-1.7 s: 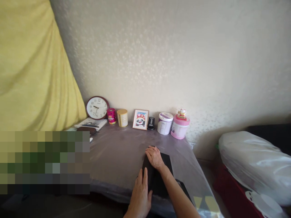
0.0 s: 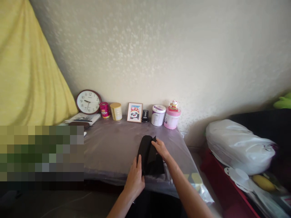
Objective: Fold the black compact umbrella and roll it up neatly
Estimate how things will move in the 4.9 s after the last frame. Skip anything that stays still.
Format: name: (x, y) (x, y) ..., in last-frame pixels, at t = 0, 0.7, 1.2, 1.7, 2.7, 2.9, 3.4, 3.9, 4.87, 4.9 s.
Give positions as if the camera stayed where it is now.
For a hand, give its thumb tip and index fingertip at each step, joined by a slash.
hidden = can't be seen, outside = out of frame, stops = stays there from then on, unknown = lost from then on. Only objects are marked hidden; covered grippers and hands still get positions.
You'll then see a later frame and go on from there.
right hand: (152, 142)/(152, 143) (141, 143)/(141, 140) (139, 146)/(136, 149) (140, 149)/(137, 150) (157, 140)/(156, 138) (163, 145)/(161, 145) (154, 147)/(154, 145) (145, 145)/(146, 140) (142, 144)/(141, 142) (142, 144)/(141, 142)

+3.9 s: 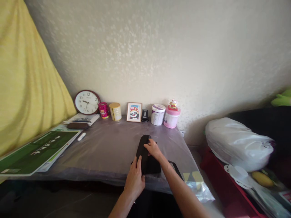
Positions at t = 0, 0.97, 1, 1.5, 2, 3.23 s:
right hand: (145, 145)/(146, 140) (143, 144)/(142, 142) (142, 144)/(141, 142) (142, 144)/(140, 143) (143, 152)/(138, 151) (150, 145)/(149, 140)

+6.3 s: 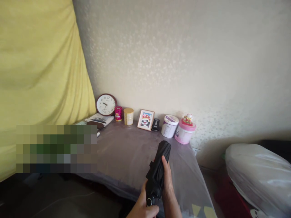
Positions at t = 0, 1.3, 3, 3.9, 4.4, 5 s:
left hand: (158, 209)/(151, 181) (153, 212)/(148, 176) unknown
right hand: (163, 158)/(159, 156) (155, 160)/(157, 157) (155, 165)/(157, 163) (158, 177)/(157, 176) (150, 168)/(148, 167) (151, 167)/(147, 162)

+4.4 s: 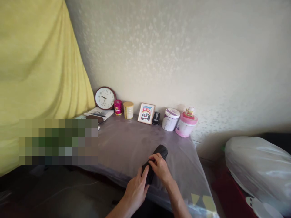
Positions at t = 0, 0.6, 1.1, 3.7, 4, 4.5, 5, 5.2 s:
black compact umbrella: (154, 164) (152, 164) (153, 165) (155, 159) (160, 164) (161, 166) stops
left hand: (144, 184)/(148, 167) (141, 188)/(144, 166) (135, 188)/(146, 167) (146, 178)/(147, 175) (142, 178)/(145, 159) (142, 182)/(144, 159) (143, 185)/(146, 162) (144, 188)/(148, 163)
right hand: (150, 161)/(149, 160) (152, 160)/(148, 155) (168, 164)/(166, 162) (170, 171)/(169, 168) (179, 181)/(179, 183) (181, 161)/(177, 158) (167, 153)/(166, 152) (163, 146)/(162, 144)

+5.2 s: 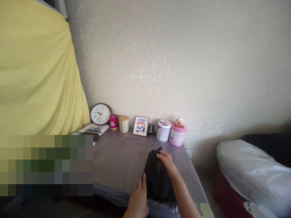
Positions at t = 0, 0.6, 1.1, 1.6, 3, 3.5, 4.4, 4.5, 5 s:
black compact umbrella: (158, 175) (154, 175) (155, 174) (155, 176) (154, 173) stops
left hand: (141, 202)/(144, 174) (144, 199)/(142, 182) (147, 206)/(151, 177) (145, 200)/(150, 175) (146, 206)/(147, 177) (144, 203)/(142, 183) (146, 198)/(149, 176) (145, 199)/(149, 176) (144, 201)/(147, 175)
right hand: (157, 154)/(156, 153) (146, 158)/(145, 156) (145, 167)/(141, 170) (150, 154)/(148, 155) (150, 163)/(150, 161) (145, 163)/(144, 165) (148, 170)/(143, 167) (147, 167)/(143, 165) (150, 151)/(148, 152)

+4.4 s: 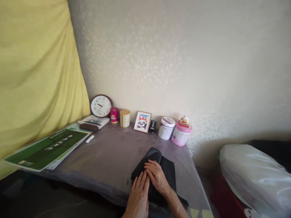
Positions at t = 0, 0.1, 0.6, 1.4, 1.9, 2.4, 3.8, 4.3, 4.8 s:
left hand: (144, 199)/(149, 176) (144, 200)/(150, 176) (143, 204)/(147, 175) (142, 201)/(147, 175) (142, 201)/(146, 175) (143, 201)/(145, 180) (143, 201)/(147, 175) (143, 203)/(146, 174) (142, 199)/(146, 174)
right hand: (148, 170)/(143, 167) (148, 167)/(143, 164) (152, 150)/(149, 151) (177, 166)/(175, 166) (167, 167)/(166, 166) (150, 157)/(151, 153) (147, 167)/(143, 166) (153, 150)/(150, 148) (164, 156)/(162, 153)

